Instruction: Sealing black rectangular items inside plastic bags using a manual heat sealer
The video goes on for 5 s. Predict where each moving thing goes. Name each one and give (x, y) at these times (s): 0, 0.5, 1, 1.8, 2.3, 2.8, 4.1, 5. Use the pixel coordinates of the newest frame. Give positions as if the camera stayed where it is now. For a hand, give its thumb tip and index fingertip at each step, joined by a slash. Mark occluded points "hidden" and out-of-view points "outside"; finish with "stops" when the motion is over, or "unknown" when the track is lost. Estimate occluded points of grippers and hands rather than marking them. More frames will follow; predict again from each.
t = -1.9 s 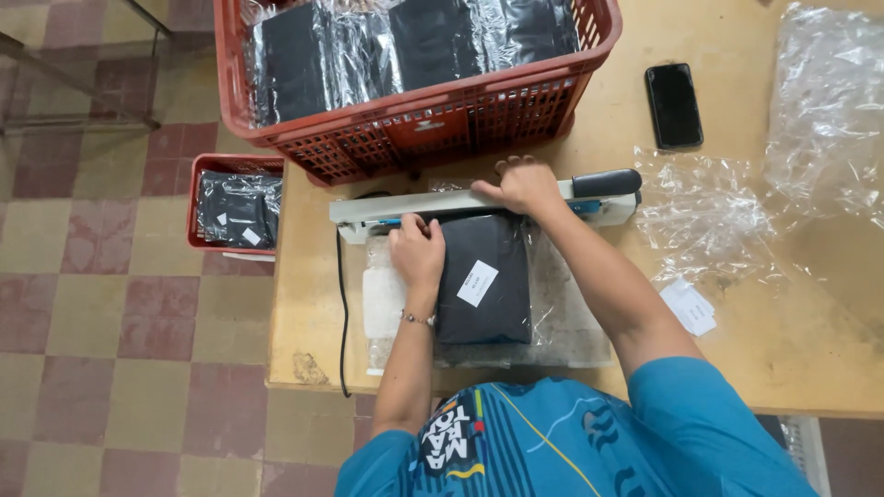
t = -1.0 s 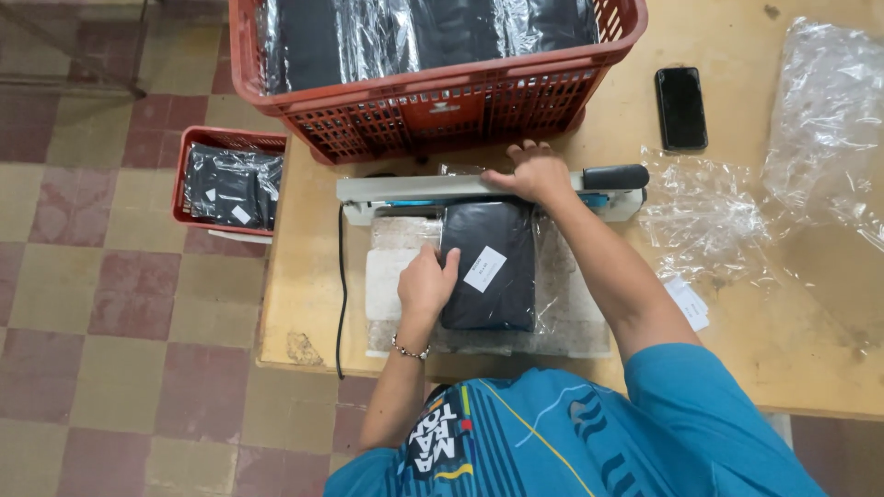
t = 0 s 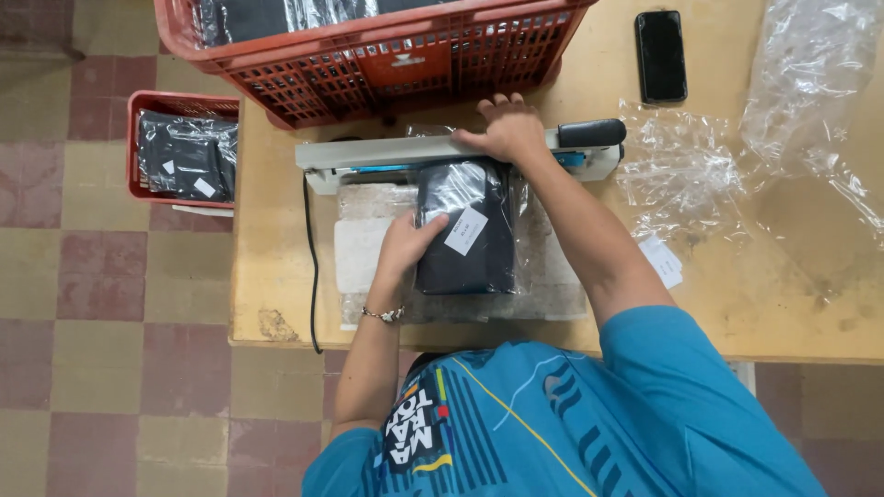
black item in clear plastic bag: (467, 228) (469, 227) (470, 226) (411, 241) (474, 249) (626, 413) hidden (689, 450)
white heat sealer with black-handled lever: (460, 148) (458, 148) (457, 148) (464, 144) (475, 118) stops
left hand: (462, 220)/(439, 225) (451, 222)/(445, 209) (446, 221)/(441, 214) (390, 252)/(372, 227) (435, 279)/(419, 232) (555, 274)/(558, 281) outside outside
right hand: (455, 137)/(480, 114) (449, 136)/(481, 117) (449, 135)/(479, 114) (454, 132)/(480, 111) (523, 301)/(527, 260) (653, 453)/(660, 450) (605, 341)/(595, 344) (656, 261)/(670, 252)

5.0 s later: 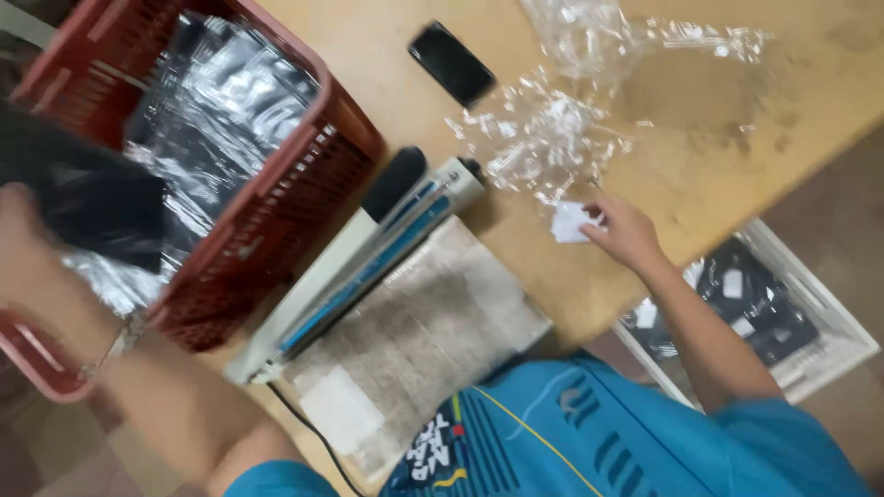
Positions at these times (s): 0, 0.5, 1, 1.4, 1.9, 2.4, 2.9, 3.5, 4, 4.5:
black item in clear plastic bag: (83, 193) outside (452, 372) (449, 360) (432, 366) stops
small white paper label: hidden (580, 214) (587, 215) (553, 218) (565, 259) (598, 252) (601, 242) (595, 240) (555, 229) (442, 324)
left hand: (56, 166)/(16, 195) (323, 439)/(253, 459) (414, 319)/(400, 306) (398, 317)/(382, 309) (564, 279)/(554, 266) (601, 279)/(590, 261) (607, 271)/(597, 258) (601, 265)/(589, 258) (549, 238)/(544, 239) (442, 338)/(442, 335)
right hand: (580, 229)/(585, 212) (587, 229)/(598, 205) (603, 223)/(606, 217) (565, 223)/(567, 208) (576, 266)/(580, 260) (595, 272)/(596, 257) (596, 255)/(603, 240) (593, 253)/(596, 238) (586, 228)/(592, 217) (427, 248)/(424, 217)

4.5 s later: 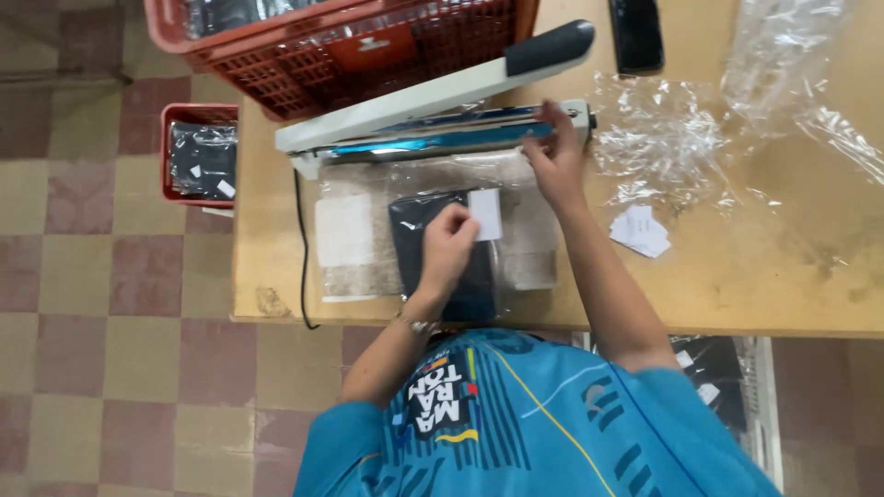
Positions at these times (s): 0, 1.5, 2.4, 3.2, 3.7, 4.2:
black item in clear plastic bag: (445, 257) (451, 256) (443, 262) (452, 263) (406, 310) (439, 266)
small white paper label: (483, 214) (474, 187) (442, 206) (469, 256) (461, 267) (454, 277)
left hand: (474, 225)/(476, 222) (426, 183)/(419, 165) (425, 177)/(423, 179) (408, 187)/(400, 185) (315, 328)/(301, 324) (383, 162)/(371, 155)
right hand: (522, 142)/(539, 115) (482, 191)/(480, 193) (449, 193)/(447, 192) (502, 187)/(514, 187) (497, 303)/(519, 300) (490, 167)/(493, 151)

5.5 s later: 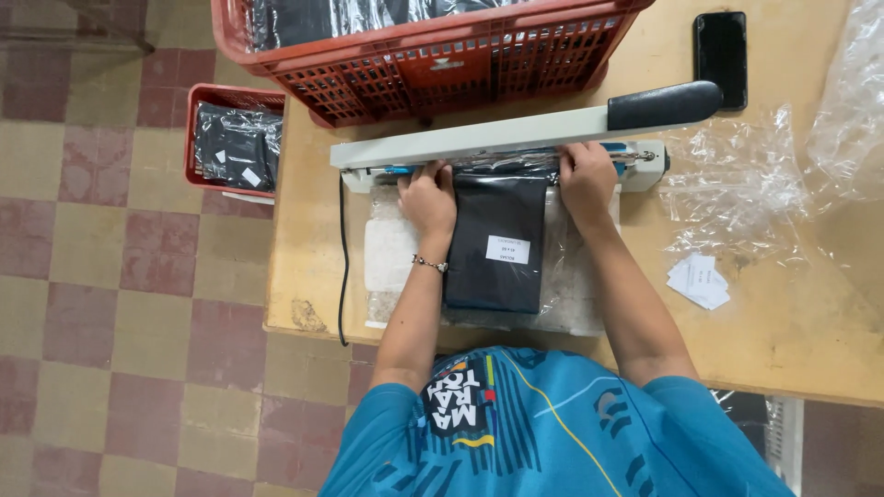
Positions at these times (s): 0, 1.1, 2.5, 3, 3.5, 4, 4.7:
black item in clear plastic bag: (496, 243) (495, 236) (495, 240) (506, 234) stops
white heat sealer with black-handled lever: (518, 134) (508, 146) (500, 151) (501, 147) (508, 149) (509, 147) (503, 141)
small white paper label: (508, 250) (510, 240) (508, 239) (521, 234) stops
left hand: (450, 171)/(444, 169) (439, 176)/(429, 181) (447, 217)/(446, 227) (470, 212)/(458, 223) (488, 207)/(469, 206) (500, 206)/(490, 198) (497, 200)/(488, 197)
right hand: (563, 152)/(559, 148) (505, 120)/(540, 124) (498, 133)/(534, 129) (498, 131)/(534, 118) stops

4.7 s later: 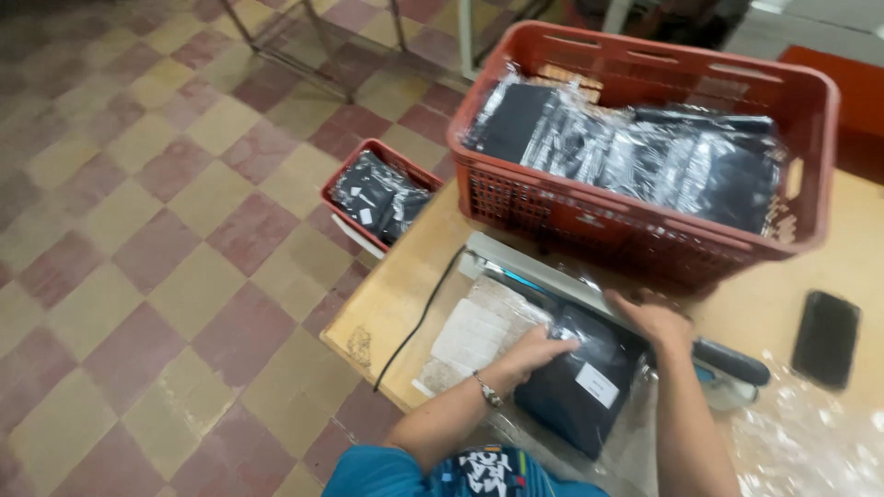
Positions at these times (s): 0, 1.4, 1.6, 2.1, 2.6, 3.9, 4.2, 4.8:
black item in clear plastic bag: (580, 381) (580, 377) (579, 377) (574, 375) (573, 374) (534, 363) (507, 366) (579, 430)
small white paper label: (597, 385) (595, 387) (594, 387) (589, 385) (588, 385) (542, 371) (511, 382) (564, 474)
left hand: (587, 346)/(575, 340) (591, 351)/(574, 343) (585, 350)/(571, 342) (579, 344)/(566, 338) (582, 345)/(569, 338) (539, 328)/(533, 325) (498, 338)/(496, 323) (529, 414)/(538, 380)
right hand: (608, 289)/(640, 297) (609, 298)/(635, 306) (609, 299)/(636, 306) (610, 299)/(636, 305) (610, 294)/(636, 303) (609, 294)/(639, 300) (611, 298)/(641, 300) (599, 457)/(626, 442)

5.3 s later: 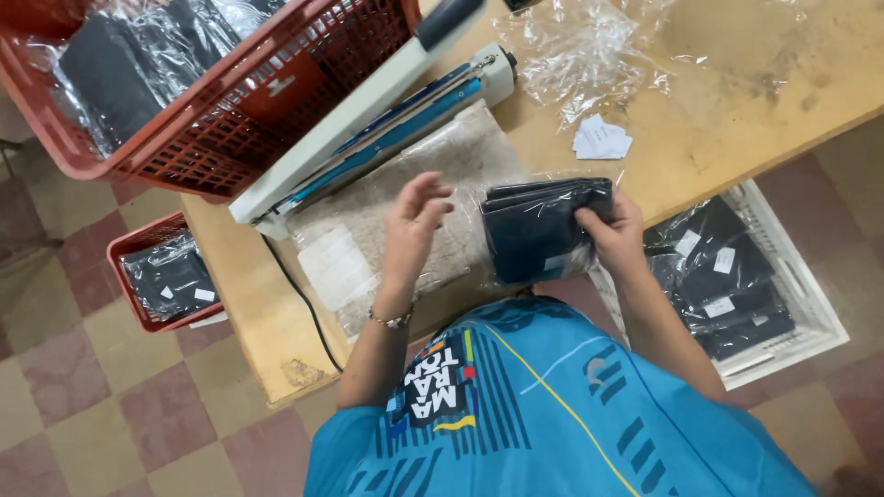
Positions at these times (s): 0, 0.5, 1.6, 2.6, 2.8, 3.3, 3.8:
black item in clear plastic bag: (544, 229) (564, 226) hidden hidden hidden hidden hidden
black item in clear plastic bag: hidden hidden hidden outside outside outside (367, 95)
small white paper label: (559, 261) (584, 257) hidden hidden hidden hidden hidden
clear plastic offcut strip: hidden hidden hidden (593, 60) (680, 64) (670, 69) (670, 69)
left hand: (443, 199)/(436, 176) (485, 180)/(490, 176) (474, 222)/(474, 226) outside outside outside (388, 162)/(385, 159)
right hand: (574, 211)/(582, 196) (597, 215)/(606, 199) (624, 164)/(622, 148) (601, 66)/(593, 84) (735, 29)/(740, 28) (732, 5)/outside (410, 176)/(391, 125)

